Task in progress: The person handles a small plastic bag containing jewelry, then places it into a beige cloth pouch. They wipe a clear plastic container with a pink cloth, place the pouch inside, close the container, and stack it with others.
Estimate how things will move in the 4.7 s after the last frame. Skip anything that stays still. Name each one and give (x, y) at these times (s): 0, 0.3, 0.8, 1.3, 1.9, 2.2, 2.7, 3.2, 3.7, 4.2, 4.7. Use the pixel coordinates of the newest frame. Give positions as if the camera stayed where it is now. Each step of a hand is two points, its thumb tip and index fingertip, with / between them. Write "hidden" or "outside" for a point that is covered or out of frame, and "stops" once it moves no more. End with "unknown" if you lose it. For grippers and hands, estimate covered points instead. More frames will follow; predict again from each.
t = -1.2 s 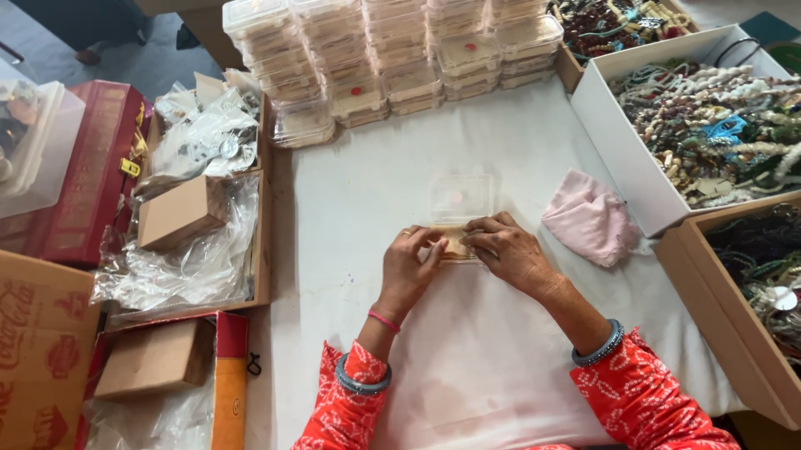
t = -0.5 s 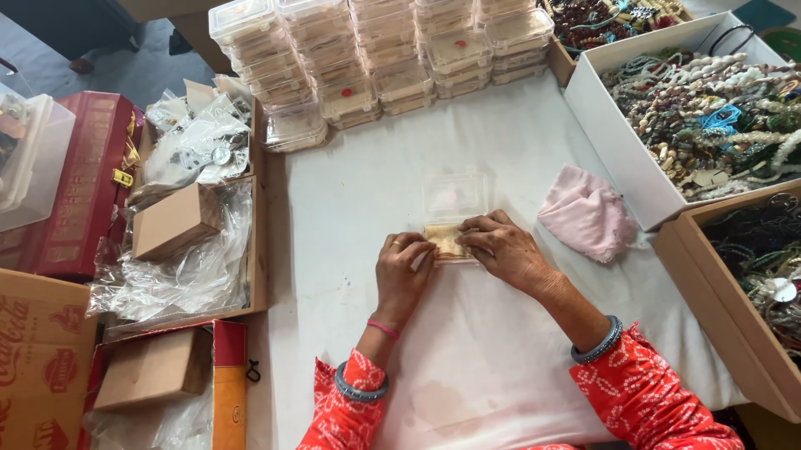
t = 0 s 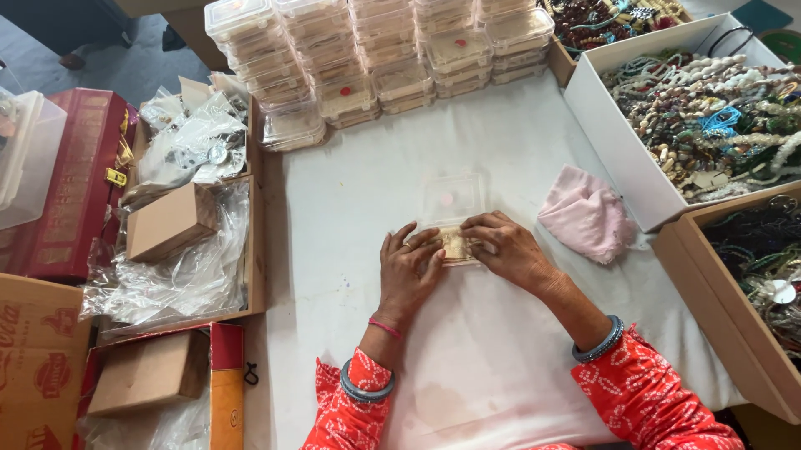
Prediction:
left hand: (443, 254)/(442, 246) (449, 260)/(441, 245) (449, 256)/(439, 240) (451, 260)/(438, 242) (414, 262)/(409, 248) (406, 266)/(418, 241) (433, 270)/(422, 241) (433, 268)/(422, 242) (433, 271)/(422, 242) (433, 268)/(420, 240) (430, 267)/(416, 236)
right hand: (471, 249)/(462, 235) (483, 236)/(476, 221) (470, 248)/(468, 234) (473, 242)/(489, 183) (477, 261)/(464, 221) (472, 278)/(460, 223) (471, 274)/(459, 224) (470, 274)/(457, 223) (494, 226)/(493, 211) (481, 240)/(483, 225) (478, 238)/(478, 216)

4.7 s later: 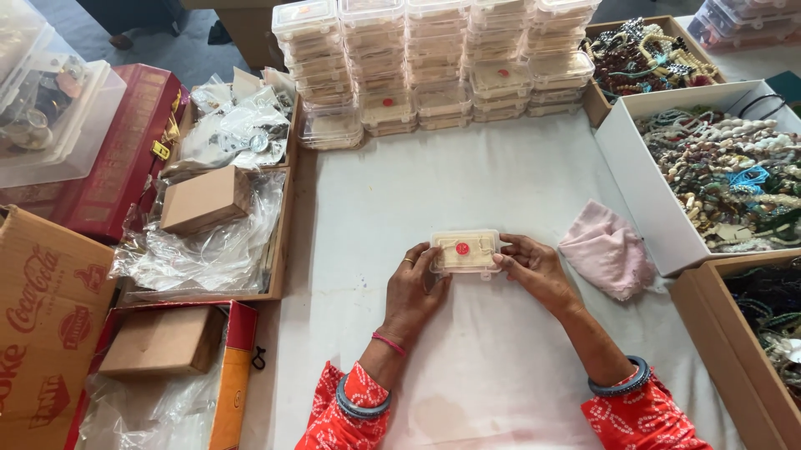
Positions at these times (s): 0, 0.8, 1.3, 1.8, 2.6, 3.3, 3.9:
clear plastic container with red sticker: (466, 251) (453, 228) (426, 92) (443, 88) stops
beige cloth pouch: (466, 251) (453, 228) (426, 92) (442, 89) stops
left hand: (447, 279)/(437, 246) (423, 234)/(415, 224) (407, 94)/(404, 102) (435, 94)/(415, 90) (447, 168)/(432, 143) (457, 284)/(450, 253) (455, 285)/(450, 254)
right hand: (497, 257)/(499, 236) (504, 244)/(499, 233) (493, 255)/(493, 241) (489, 256)/(488, 246) (487, 259)/(485, 249) (486, 261)/(484, 252) (484, 270)/(479, 261)

